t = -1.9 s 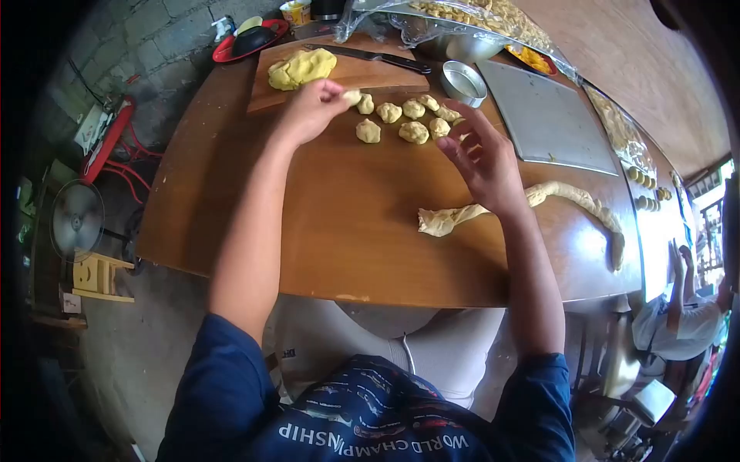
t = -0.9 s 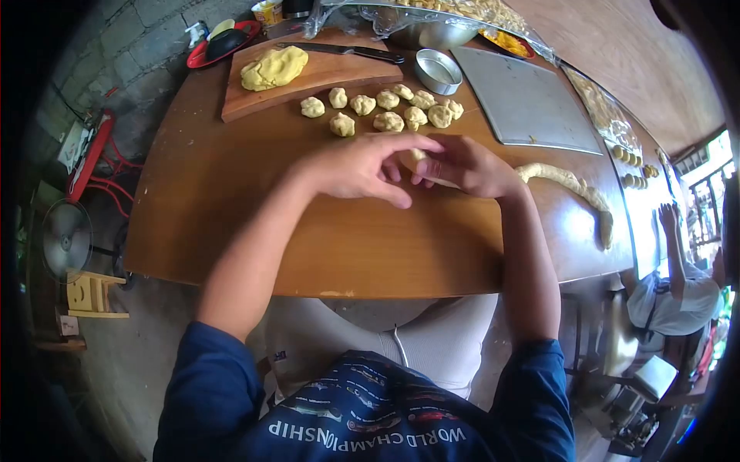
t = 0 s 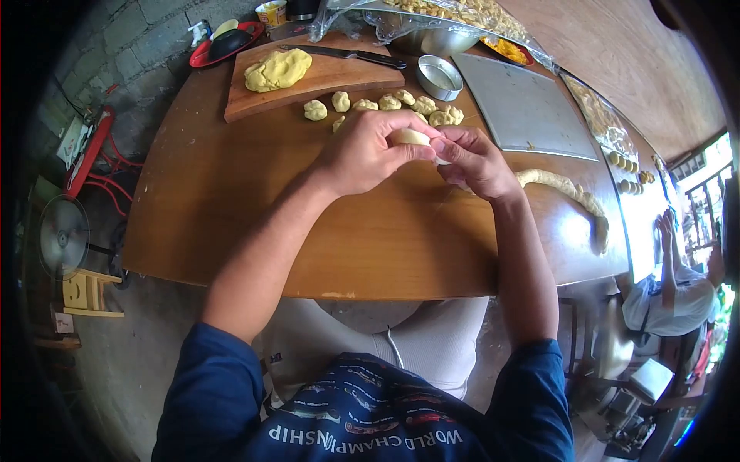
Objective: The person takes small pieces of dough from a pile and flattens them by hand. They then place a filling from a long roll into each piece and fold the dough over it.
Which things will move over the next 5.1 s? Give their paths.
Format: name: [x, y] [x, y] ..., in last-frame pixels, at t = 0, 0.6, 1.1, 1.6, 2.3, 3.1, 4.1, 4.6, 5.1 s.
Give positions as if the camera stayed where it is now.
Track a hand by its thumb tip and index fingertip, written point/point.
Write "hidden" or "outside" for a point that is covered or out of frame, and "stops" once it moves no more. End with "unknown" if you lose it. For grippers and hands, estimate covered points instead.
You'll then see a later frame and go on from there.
small dough ball: [409, 137] [389, 107] [394, 126] [425, 128] [412, 136] [381, 102] [327, 124] [329, 116] [344, 118]
small dough ball: [339, 124] [339, 124] [339, 124] [339, 124] [339, 124] hidden [349, 126] [366, 128] [366, 128]
left hand: [436, 155]/[437, 142] [383, 96]/[400, 97] [402, 130]/[400, 129] [412, 124]/[419, 137] [422, 140]/[419, 136] [385, 106]/[384, 108] [344, 138]/[334, 129] [338, 129]/[332, 111] [340, 123]/[342, 110]
right hand: [437, 140]/[429, 157] [399, 203]/[401, 203] [416, 155]/[418, 142] [419, 145]/[424, 122] [418, 150]/[420, 130] [407, 154]/[416, 118] [408, 153]/[416, 138] unknown

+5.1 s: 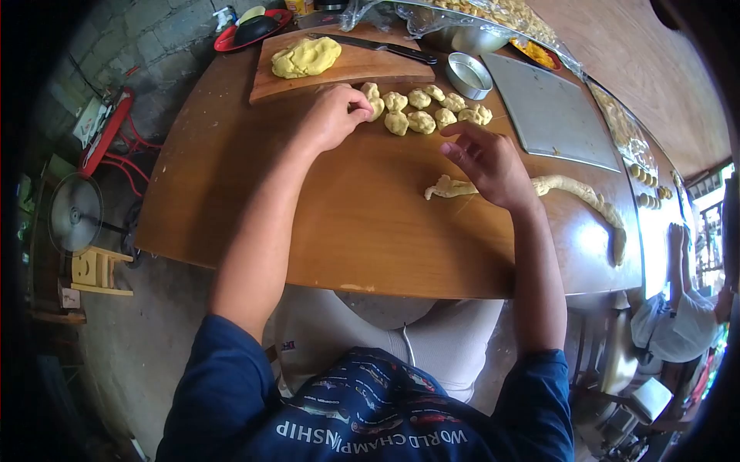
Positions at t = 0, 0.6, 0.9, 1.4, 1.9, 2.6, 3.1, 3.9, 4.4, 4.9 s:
long dough roll: [554, 181] [560, 182] [566, 181] [567, 184] [568, 184] [568, 186] [564, 183] [564, 183] [584, 191] [591, 196]
small dough ball: hidden hidden hidden [435, 146] [455, 163] [397, 111] [402, 132] [438, 125] [451, 170] [462, 169]
left hand: [370, 113]/[372, 101] [412, 134]/[412, 114] [471, 186]/[488, 140] [448, 160]/[454, 138] [461, 171]/[474, 160] [409, 102]/[416, 101] [407, 105]/[420, 104] [444, 125]/[450, 129] [473, 187]/[481, 157] [480, 176]/[478, 169]
right hand: [441, 148]/[447, 139] [463, 194]/[462, 174] [463, 167]/[457, 164] [469, 170]/[468, 173] [466, 168]/[462, 185] [466, 157]/[468, 179] [423, 174]/[428, 141] [452, 153]/[449, 118] [482, 179]/[481, 168] [481, 175]/[477, 181]

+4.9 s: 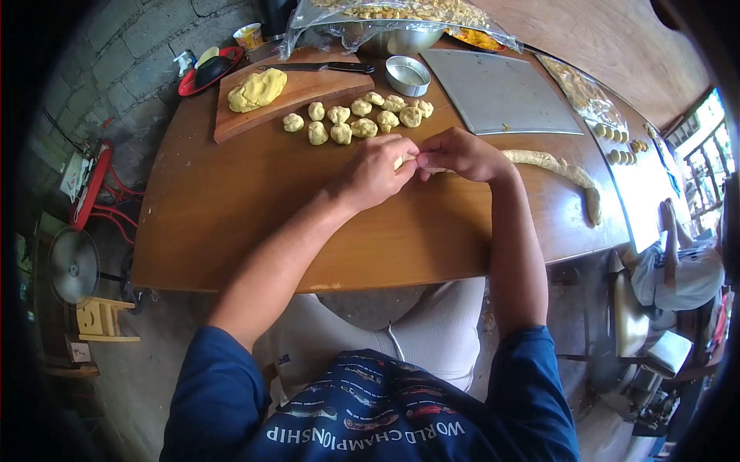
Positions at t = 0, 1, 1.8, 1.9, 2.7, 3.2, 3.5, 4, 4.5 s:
long dough roll: [533, 157] [511, 151] stops
small dough ball: [400, 162] hidden [371, 122] [378, 115] [372, 114] [367, 116] [368, 131] [348, 123] [290, 131]
left hand: [417, 164]/[414, 158] [356, 116]/[372, 110] [373, 136]/[377, 133] [374, 124]/[380, 123] [379, 122]/[380, 123] [375, 125]/[370, 134] [373, 118]/[374, 137] [358, 113]/[365, 116] [296, 139]/[292, 128]
right hand: [418, 163]/[419, 170] [365, 139]/[364, 123] [370, 133]/[371, 113] [381, 125]/[381, 112] [382, 119]/[384, 117] [379, 122]/[380, 112] [376, 135]/[380, 122] [364, 148]/[366, 107] [372, 126]/[380, 103]

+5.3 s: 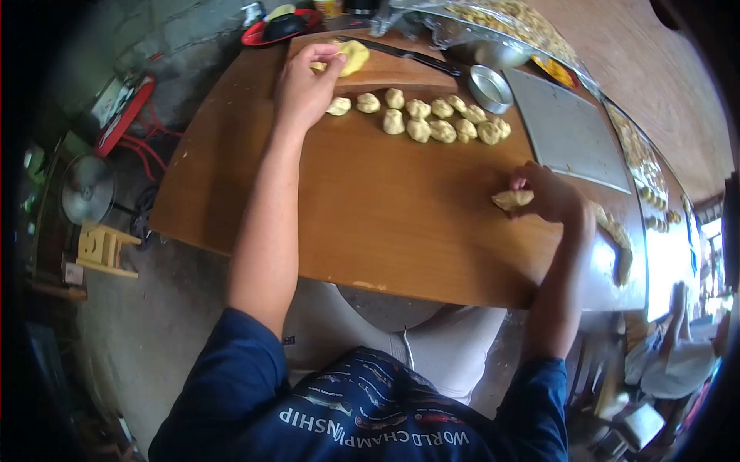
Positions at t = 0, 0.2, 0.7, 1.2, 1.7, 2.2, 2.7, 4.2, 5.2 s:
long dough roll: [600, 215] [598, 212] [578, 219] [579, 221] [585, 233] [562, 226] [562, 226] [562, 226] [583, 232]
small dough ball: hidden hidden [458, 159] [452, 156] [404, 103] [450, 137] [459, 137] [473, 146] [360, 123]
left hand: [345, 61]/[333, 52] [465, 161]/[473, 123] [468, 174]/[472, 157] [473, 173]/[475, 154] [413, 108]/[413, 108] [442, 119]/[469, 119] [461, 141]/[463, 143] [466, 139]/[460, 150] [359, 123]/[359, 111]
right hand: [516, 216]/[512, 185] [508, 192]/[512, 177] [472, 171]/[467, 184] [471, 162]/[461, 179] [493, 169]/[485, 188] [452, 163]/[460, 126] [452, 160]/[462, 129] [461, 157]/[472, 136] [479, 228]/[477, 200]

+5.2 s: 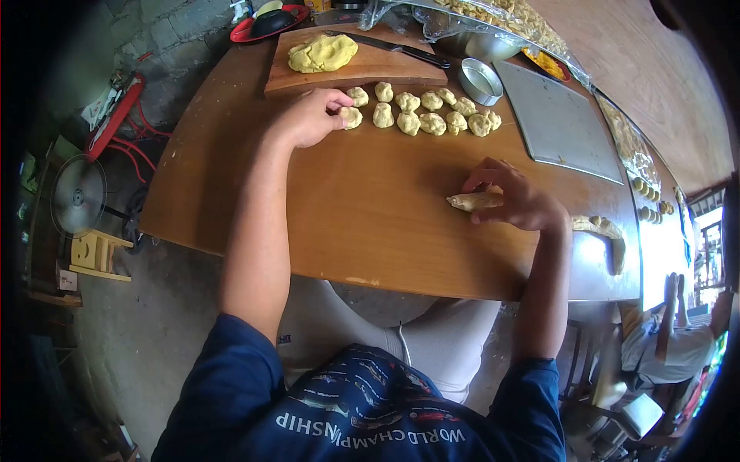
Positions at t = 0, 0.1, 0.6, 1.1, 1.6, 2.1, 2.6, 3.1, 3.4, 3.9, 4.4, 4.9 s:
long dough roll: [577, 223] [576, 222] [574, 219] [570, 218] [573, 217] [574, 222] [555, 220] [555, 220] [555, 220] [555, 220] [555, 220] [531, 214]
small dough ball: hidden hidden hidden [455, 173] [448, 166] [398, 109] [423, 126] [440, 119] [436, 126] [368, 62] [391, 96] [391, 96]
left hand: [349, 116]/[348, 105] [349, 121]/[348, 107] [474, 202]/[492, 174] [469, 188]/[465, 167] [469, 179]/[465, 165] [410, 115]/[406, 119] [422, 96]/[443, 104] [434, 117]/[441, 128] [434, 132]/[438, 131] [362, 59]/[364, 58] [358, 79]/[363, 76] [474, 210]/[489, 159]
right hand: [472, 220]/[469, 191] [471, 218]/[468, 190] [472, 185]/[468, 179] [465, 175]/[464, 186] [469, 161]/[458, 184] [514, 154]/[496, 186] [425, 148]/[429, 108] [440, 128]/[442, 109] [437, 140]/[432, 117] [448, 133]/[453, 98] [464, 162]/[463, 148] [468, 195]/[462, 197]

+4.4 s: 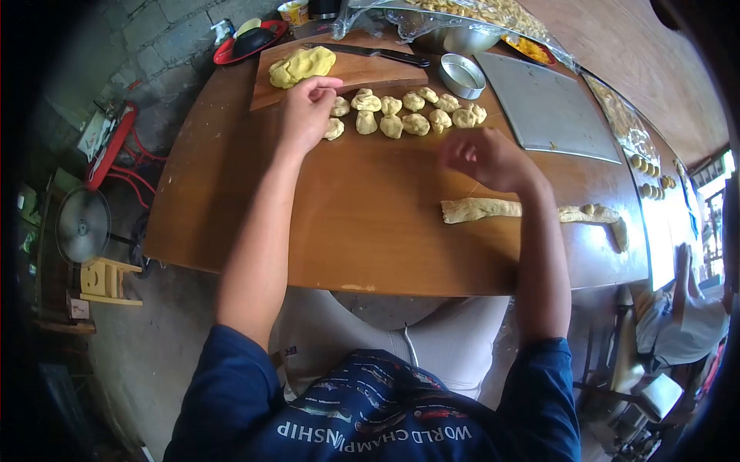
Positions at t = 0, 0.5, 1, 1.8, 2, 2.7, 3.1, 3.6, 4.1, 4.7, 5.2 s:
long dough roll: [562, 214] [521, 205] [511, 201] [506, 199] [550, 203] [545, 218] stops
small dough ball: hidden [446, 179] [432, 161] [427, 154] [425, 149] [401, 107] [423, 121] [439, 135] [433, 128] [409, 137] [338, 103]
left hand: [335, 90]/[341, 85] [461, 207]/[471, 153] [456, 180]/[459, 159] [447, 170]/[456, 141] [440, 161]/[447, 139] [392, 94]/[413, 104] [425, 131]/[432, 106] [429, 135]/[435, 131] [433, 141]/[434, 137] [420, 146]/[424, 152] [325, 89]/[325, 81]
right hand: [448, 159]/[446, 145] [454, 193]/[449, 195] [446, 165]/[440, 181] [444, 147]/[443, 175] [442, 138]/[436, 168] [411, 211]/[416, 208] [436, 134]/[445, 119] [447, 125]/[443, 124] [434, 138]/[436, 120] [419, 162]/[415, 132] [438, 147]/[437, 122]

